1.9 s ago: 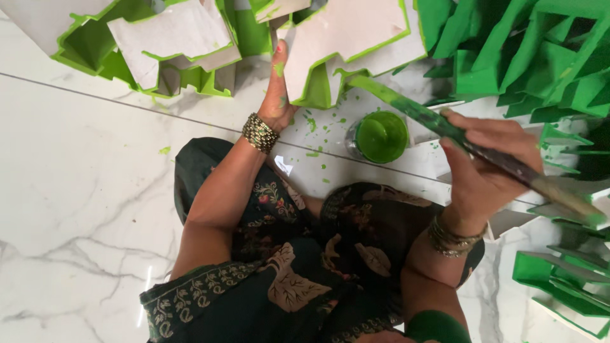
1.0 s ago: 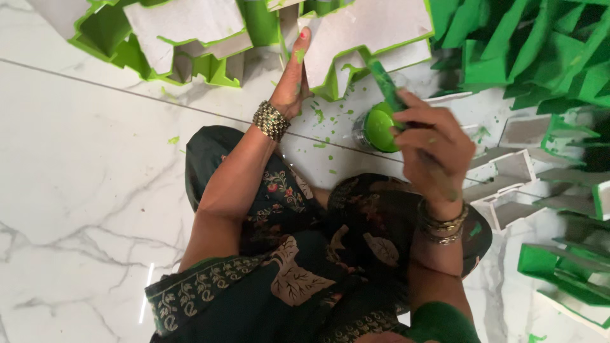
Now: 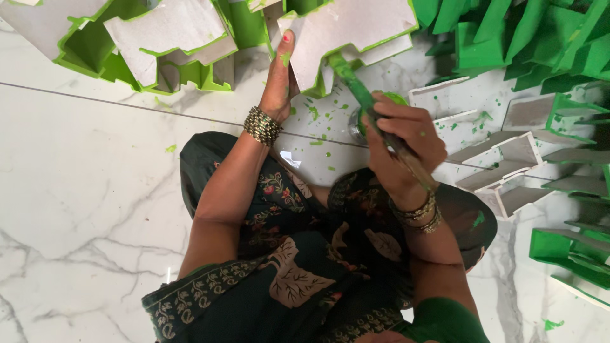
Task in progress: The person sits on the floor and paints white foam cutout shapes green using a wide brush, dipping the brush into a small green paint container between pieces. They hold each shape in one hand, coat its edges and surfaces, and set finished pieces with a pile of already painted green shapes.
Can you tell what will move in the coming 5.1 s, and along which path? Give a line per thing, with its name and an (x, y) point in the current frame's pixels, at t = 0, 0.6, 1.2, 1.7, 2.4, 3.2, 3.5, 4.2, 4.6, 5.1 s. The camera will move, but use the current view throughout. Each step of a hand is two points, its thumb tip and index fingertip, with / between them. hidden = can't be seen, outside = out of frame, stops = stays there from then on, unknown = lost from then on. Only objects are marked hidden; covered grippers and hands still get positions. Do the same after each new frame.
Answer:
green-stained paintbrush: (381, 121) (379, 120) (376, 122) (402, 120) (376, 112) (391, 101) (395, 113) (370, 116) (445, 155) (406, 124)
white and lime foam cutout: (347, 31) (353, 32) (352, 32) (342, 26) (351, 31) (354, 30) (349, 28) (349, 35) (338, 28) (323, 51)
left hand: (286, 36)/(311, 30) (296, 42)/(313, 43) (297, 38)/(314, 45) (286, 31)/(312, 27) (297, 39)/(314, 45) (296, 40)/(312, 45) (294, 37)/(309, 43) (286, 37)/(319, 35) (279, 26)/(308, 17) (267, 56)/(292, 44)
right hand: (364, 118)/(383, 120) (361, 117)/(378, 114) (359, 121)/(375, 117) (386, 119)/(408, 120) (362, 114)/(375, 110) (372, 93)/(389, 93) (383, 116)/(399, 112) (353, 121)/(368, 114) (427, 153)/(445, 158) (397, 125)/(404, 120)

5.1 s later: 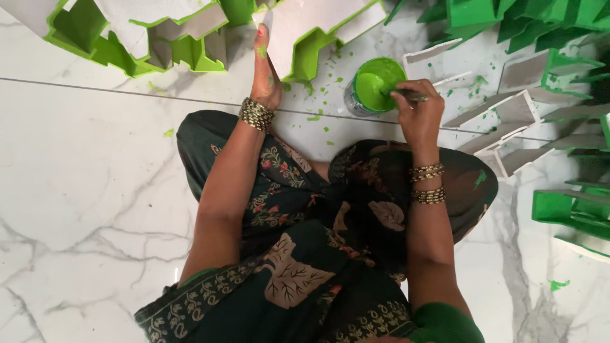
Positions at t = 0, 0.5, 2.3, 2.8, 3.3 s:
green-stained paintbrush: (402, 92) (427, 106) (442, 131) (449, 141) (440, 158)
white and lime foam cutout: (315, 24) (309, 33) hidden (356, 61) (353, 58)
right hand: (393, 94)/(399, 88) (418, 114)/(425, 104) (432, 126)/(435, 133) (439, 141)/(443, 150) (436, 164)/(439, 172)

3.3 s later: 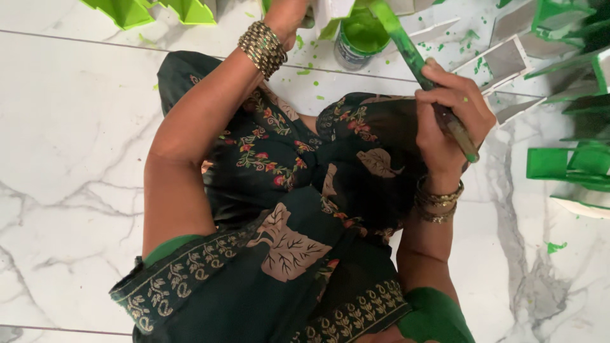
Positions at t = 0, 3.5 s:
green-stained paintbrush: (424, 78) (441, 83)
right hand: (420, 87)/(423, 92) (438, 92)/(439, 94)

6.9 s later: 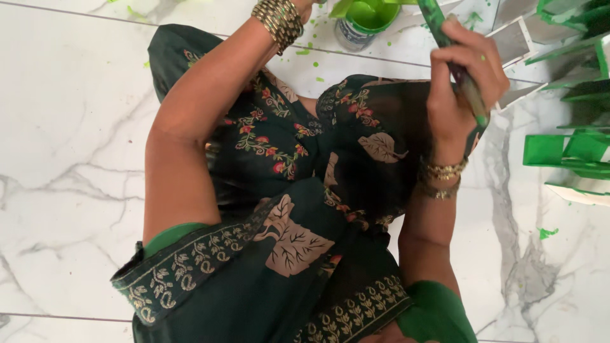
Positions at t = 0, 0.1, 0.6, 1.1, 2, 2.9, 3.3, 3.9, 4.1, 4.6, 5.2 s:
green-stained paintbrush: (450, 52) (444, 44) (465, 52) (483, 4) outside outside outside outside outside outside (495, 13)
right hand: (438, 48)/(439, 50) (430, 38)/(431, 39) (462, 66)/(464, 66) (480, 16)/(481, 17) outside outside outside outside outside outside (487, 21)/(523, 11)

